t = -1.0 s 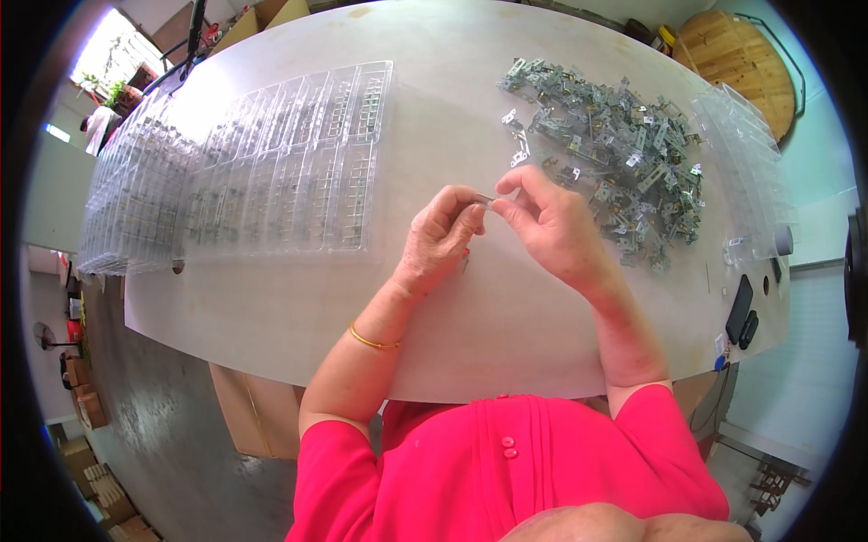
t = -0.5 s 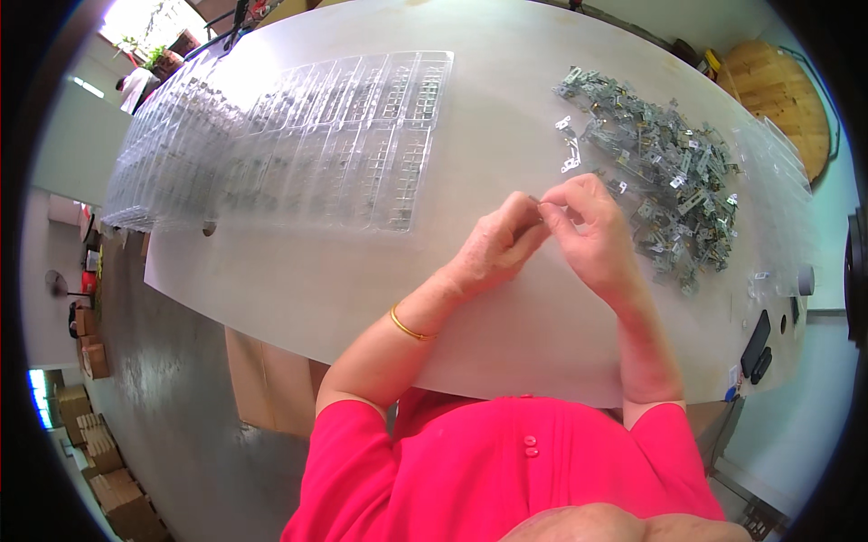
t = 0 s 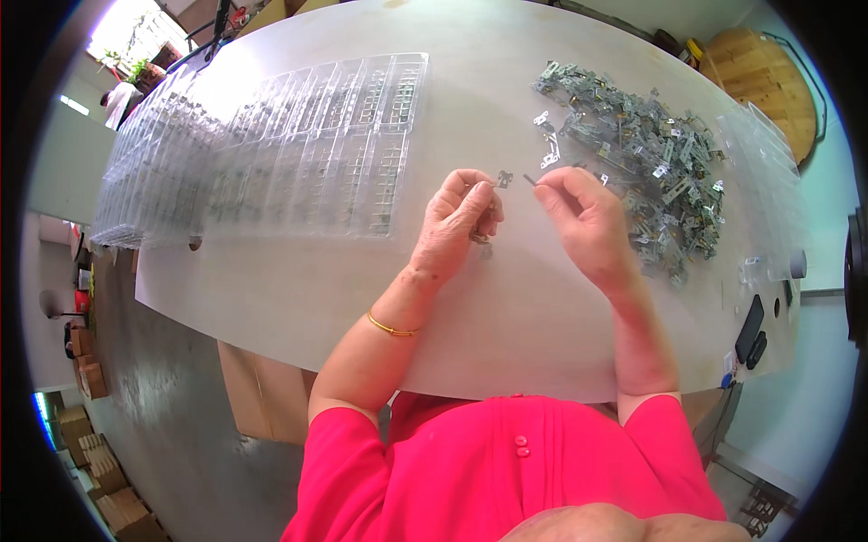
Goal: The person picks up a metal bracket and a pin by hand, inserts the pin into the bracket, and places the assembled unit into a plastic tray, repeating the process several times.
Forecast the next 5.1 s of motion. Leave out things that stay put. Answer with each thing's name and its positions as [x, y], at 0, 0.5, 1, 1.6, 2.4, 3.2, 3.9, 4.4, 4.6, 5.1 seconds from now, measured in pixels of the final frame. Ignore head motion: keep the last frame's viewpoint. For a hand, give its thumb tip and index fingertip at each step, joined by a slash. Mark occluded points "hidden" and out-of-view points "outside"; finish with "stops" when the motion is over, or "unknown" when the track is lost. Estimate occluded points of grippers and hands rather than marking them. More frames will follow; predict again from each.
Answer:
flat metal bracket: [496, 184] [506, 191] [519, 208] [525, 218] [525, 213] [513, 177] [519, 183] [533, 207] [530, 205] [537, 175]
thin metal pin: [532, 182] [526, 190] [519, 194] [536, 180] [540, 178] [525, 201] [521, 213] [534, 180] [537, 177] [568, 162]
flat metal bracket: [483, 245] [486, 248] [491, 258] [500, 255] [511, 250] hidden hidden [516, 247] [519, 245] [465, 223]
left hand: [483, 182]/[492, 184] [492, 189]/[494, 189] [515, 212]/[508, 200] [522, 226]/[511, 205] [515, 222]/[530, 197] [512, 211]/[507, 170] [513, 219]/[511, 177] [519, 231]/[529, 202] [524, 223]/[530, 198] [523, 216]/[514, 207]
right hand: [542, 189]/[545, 190] [537, 196]/[540, 197] [541, 197]/[537, 195] [538, 190]/[536, 195] [545, 184]/[543, 190] [541, 210]/[541, 209] [534, 217]/[541, 217] [553, 184]/[554, 183] [552, 184]/[554, 184] [578, 166]/[575, 164]

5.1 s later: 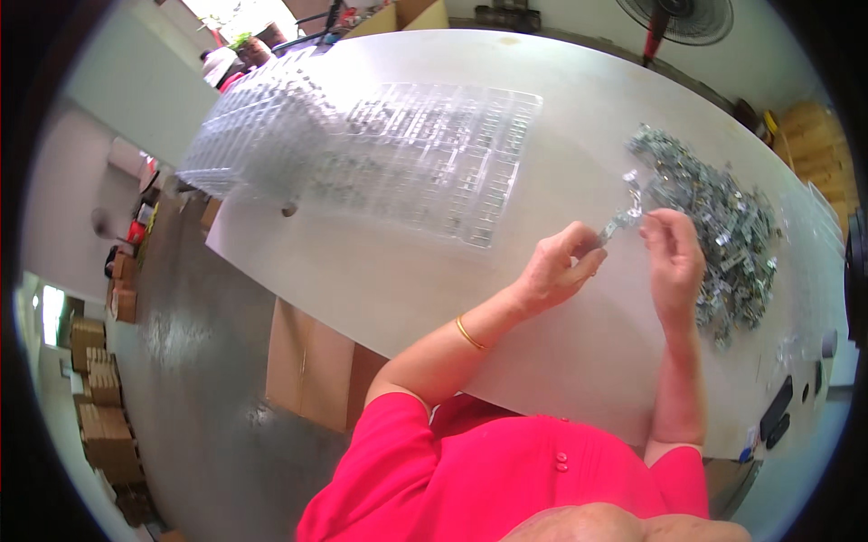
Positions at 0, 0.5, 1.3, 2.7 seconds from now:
flat metal bracket: [617, 224] [515, 163] [381, 101] hidden
thin metal pin: [646, 215] [569, 253] [560, 266] [559, 263]
flat metal bracket: [553, 251] [505, 216] hidden [331, 183]
left hand: [599, 258]/[593, 248] [506, 189]/[506, 183] [378, 110]/[371, 114] [328, 175]/[325, 161]
right hand: [653, 220]/[651, 217] [575, 259]/[577, 262] [566, 269]/[569, 268] [566, 265]/[570, 266]

